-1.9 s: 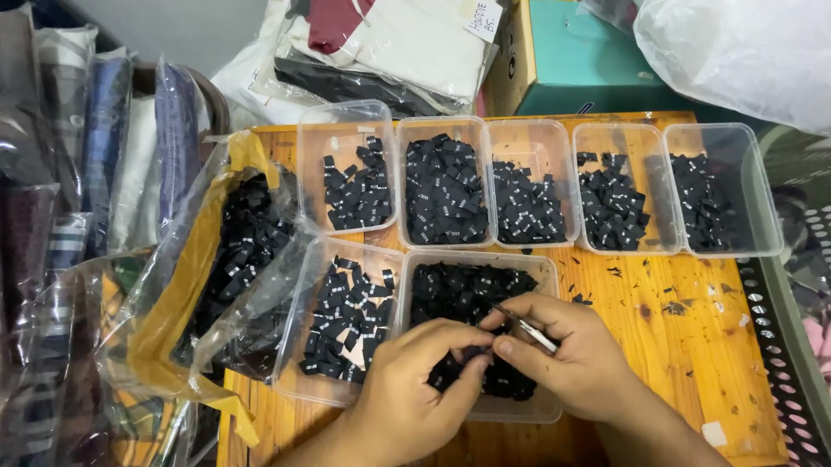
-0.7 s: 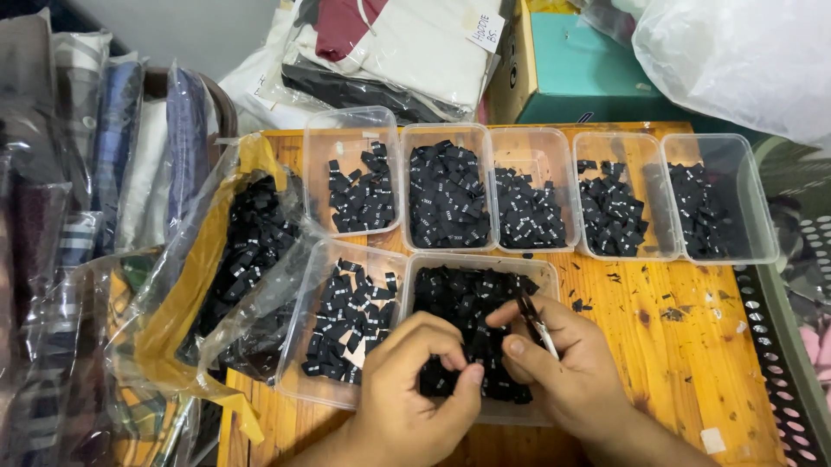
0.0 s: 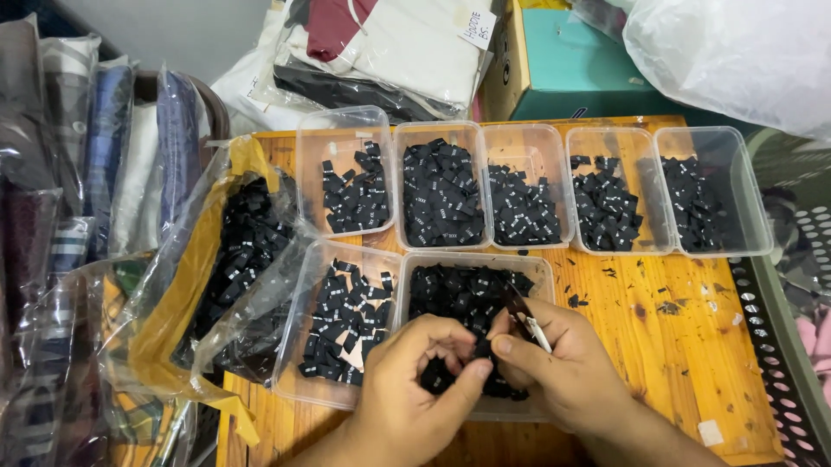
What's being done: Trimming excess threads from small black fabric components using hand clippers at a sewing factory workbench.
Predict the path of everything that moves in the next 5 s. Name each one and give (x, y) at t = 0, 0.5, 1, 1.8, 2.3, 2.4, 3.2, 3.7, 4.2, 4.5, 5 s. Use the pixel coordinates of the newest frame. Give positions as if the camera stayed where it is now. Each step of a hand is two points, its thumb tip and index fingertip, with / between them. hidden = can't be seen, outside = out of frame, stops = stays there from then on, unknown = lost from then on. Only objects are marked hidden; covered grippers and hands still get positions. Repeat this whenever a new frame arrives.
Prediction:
metal thread clippers: (527, 322) (519, 313) (519, 313) (533, 322) (526, 330) (526, 330) (521, 315) (517, 330) (505, 329) (519, 329) (526, 319)
left hand: (482, 362)/(472, 343) (472, 352)/(475, 352) (469, 355)/(476, 345) (472, 358)/(474, 343) (469, 356)/(470, 343) (468, 356)/(470, 343) (474, 357)/(481, 346) (477, 359)/(475, 347) (475, 357)/(482, 331) (469, 352)/(466, 344) (468, 350)/(472, 342)
right hand: (497, 339)/(500, 348) (495, 332)/(492, 345) (495, 328)/(501, 349) (500, 338)/(493, 343) (495, 340)/(489, 345) (494, 341)/(488, 346) (500, 327)/(497, 344) (492, 339)/(490, 341) (486, 344)/(484, 349) (494, 340)/(485, 338) (494, 333)/(497, 343)

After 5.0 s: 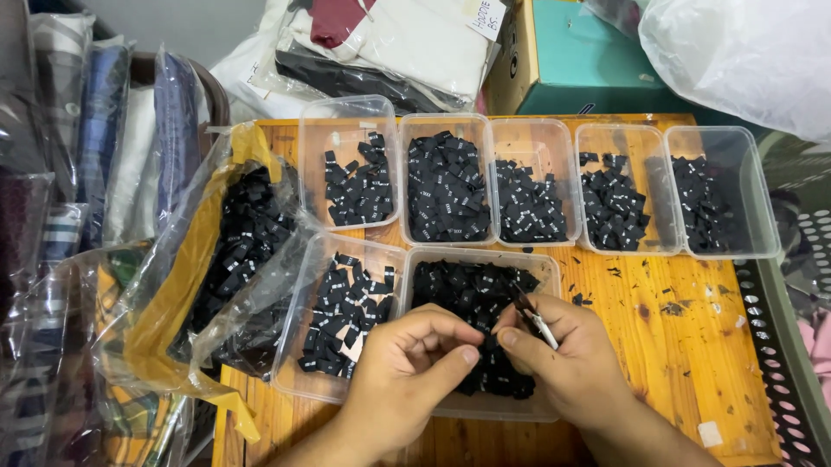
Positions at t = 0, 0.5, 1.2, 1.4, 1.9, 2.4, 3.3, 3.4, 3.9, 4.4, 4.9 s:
metal thread clippers: (534, 318) (527, 323) (529, 334) (530, 335) (527, 334) (535, 331) (539, 364) (541, 359) (525, 335) (526, 333) (501, 332)
small black fabric label: (490, 340) (485, 344) (484, 346) (484, 348) (483, 351) (482, 350) (480, 371) (481, 367) (468, 344) (471, 344) (455, 324)
left hand: (475, 349)/(479, 341) (479, 348)/(480, 345) (477, 349)/(477, 356) (480, 352)/(476, 359) (480, 355)/(478, 366) (478, 355)/(476, 353) (480, 370)/(478, 346) (476, 364)/(476, 339) (466, 349)/(458, 342) (473, 355)/(475, 334) (447, 337)/(451, 328)
right hand: (501, 332)/(503, 342) (494, 336)/(499, 348) (496, 348)/(493, 340) (496, 349)/(497, 346) (490, 354)/(500, 355) (489, 352)/(496, 352) (487, 376)/(487, 369) (486, 374)/(485, 351) (486, 353)/(485, 344) (488, 349)/(493, 349) (518, 343)/(478, 338)

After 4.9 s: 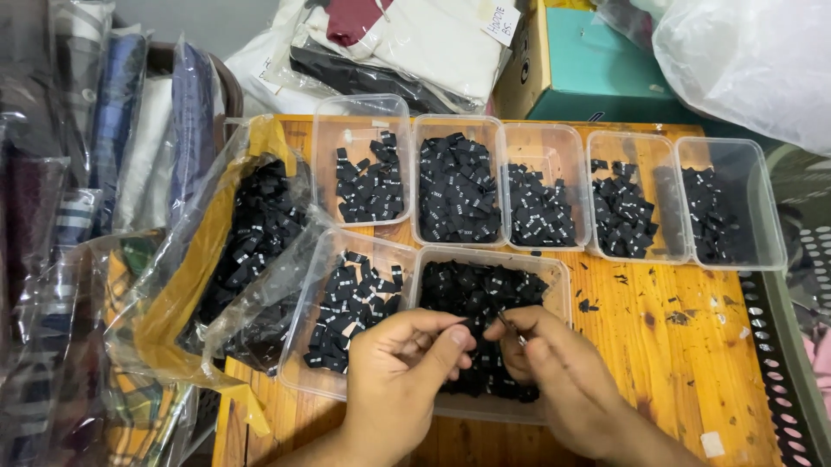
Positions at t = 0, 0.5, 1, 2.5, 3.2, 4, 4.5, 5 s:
metal thread clippers: (514, 332) (480, 349) stops
small black fabric label: (469, 323) (460, 335) (462, 339) (463, 339) (463, 339) (459, 335) stops
left hand: (461, 336)/(464, 327) (454, 340)/(456, 331) (458, 343)/(460, 336) (460, 344)/(464, 337) (460, 344)/(465, 343) (451, 339)/(455, 335) stops
right hand: (533, 344)/(490, 338) (489, 372)/(470, 361) (488, 374)/(469, 368) (488, 372)/(469, 356) (490, 375)/(470, 355) (490, 376)/(471, 362) stops

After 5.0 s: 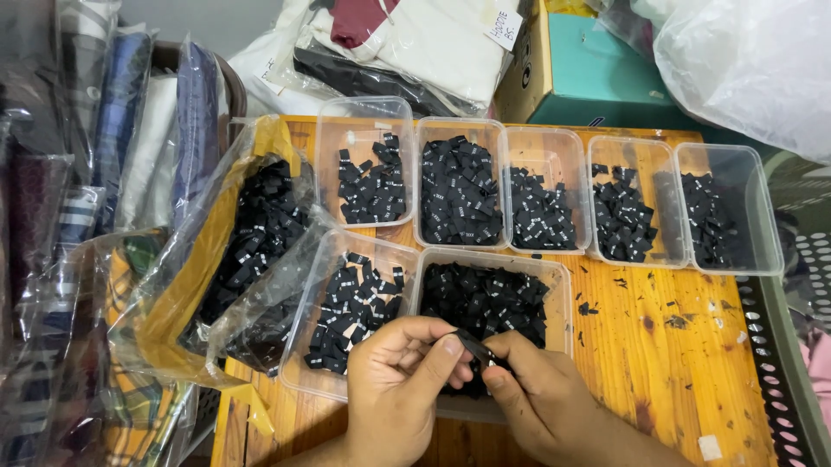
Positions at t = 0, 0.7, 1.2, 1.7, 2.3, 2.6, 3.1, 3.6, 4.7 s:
metal thread clippers: (479, 349) (480, 351) (482, 352) (481, 352) (482, 352) (482, 352) (486, 357) (534, 329) (693, 256)
small black fabric label: (460, 336) (462, 339) (465, 342) (465, 341) (466, 341) (467, 341) (470, 347) (476, 339) hidden
left hand: (455, 340)/(457, 336) (458, 346)/(461, 342) (464, 349)/(466, 349) (468, 350)/(464, 350) (470, 352)/(468, 351) (469, 349)/(468, 355) (473, 357)/(472, 356) (475, 348)/(477, 339) (422, 314)/(418, 303)
right hand: (490, 376)/(473, 368) (492, 375)/(471, 368) (494, 377)/(475, 369) (492, 378)/(473, 367) (493, 376)/(475, 366) (493, 376)/(475, 365) (498, 384)/(481, 366) (544, 351)/(513, 343) (652, 245)/(649, 254)

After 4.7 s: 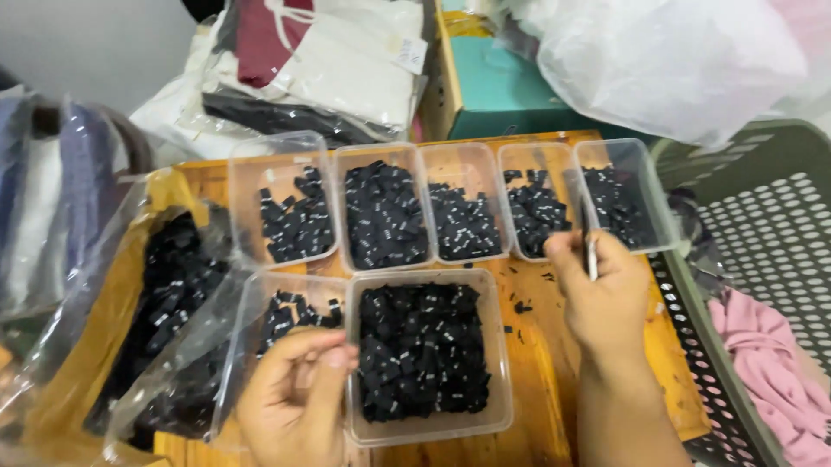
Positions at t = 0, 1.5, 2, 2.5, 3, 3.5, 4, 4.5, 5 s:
metal thread clippers: (588, 246) hidden hidden (450, 315) (422, 314) (491, 323) (487, 321) (473, 344) (465, 346)
small black fabric label: hidden hidden hidden hidden hidden (408, 354) (398, 347) (409, 362) (387, 363)
left hand: (342, 347)/(337, 336) (336, 343)/(340, 332) (351, 339)/(353, 327) (293, 349)/(295, 339) (316, 350)/(316, 340) (400, 369)/(396, 347) (387, 357)/(392, 346) (393, 372)/(396, 368) (381, 365)/(385, 369)
right hand: (554, 242)/(554, 250) (769, 402)/(687, 388) unknown

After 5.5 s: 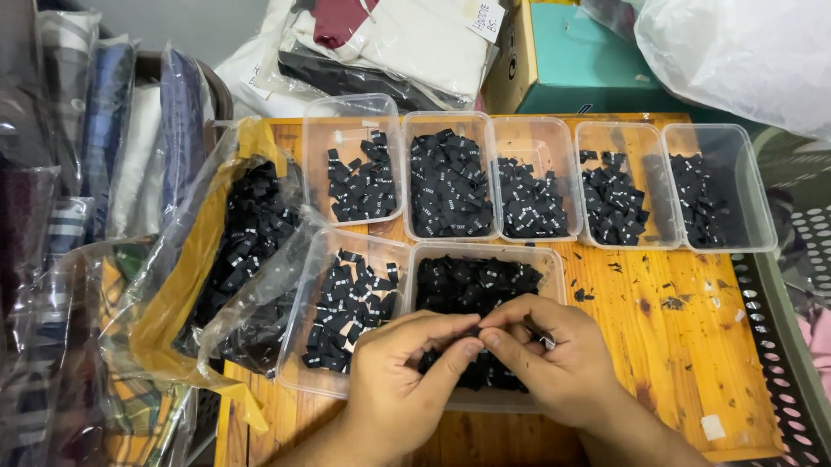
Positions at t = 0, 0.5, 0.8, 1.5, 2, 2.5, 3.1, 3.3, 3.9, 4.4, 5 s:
metal thread clippers: (540, 336) (480, 326) (474, 333) (473, 335) (477, 336) (477, 334) (478, 335) (481, 329) (506, 300) (508, 302) (513, 310)
small black fabric label: (475, 331) (437, 312) (440, 319) (443, 323) (445, 324) (445, 325) (447, 324) (447, 323) (445, 333) (456, 337) (459, 326)
left hand: (475, 341)/(477, 321) (433, 320)/(437, 311) (436, 328)/(441, 318) (440, 330)/(442, 323) (442, 331)/(446, 324) (443, 334)/(447, 327) (443, 335)/(447, 328) (444, 332)/(447, 325) (440, 336)/(446, 327) (442, 330)/(463, 322) (449, 337)/(461, 325)
right hand: (489, 335)/(486, 331) (497, 346)/(475, 334) (489, 349)/(473, 332) (486, 353)/(474, 334) (488, 353)/(479, 336) (489, 352)/(476, 333) (491, 351)/(481, 337) (497, 346)/(481, 332) (524, 320)/(495, 314) (528, 321)/(495, 318) (528, 330)/(497, 321)

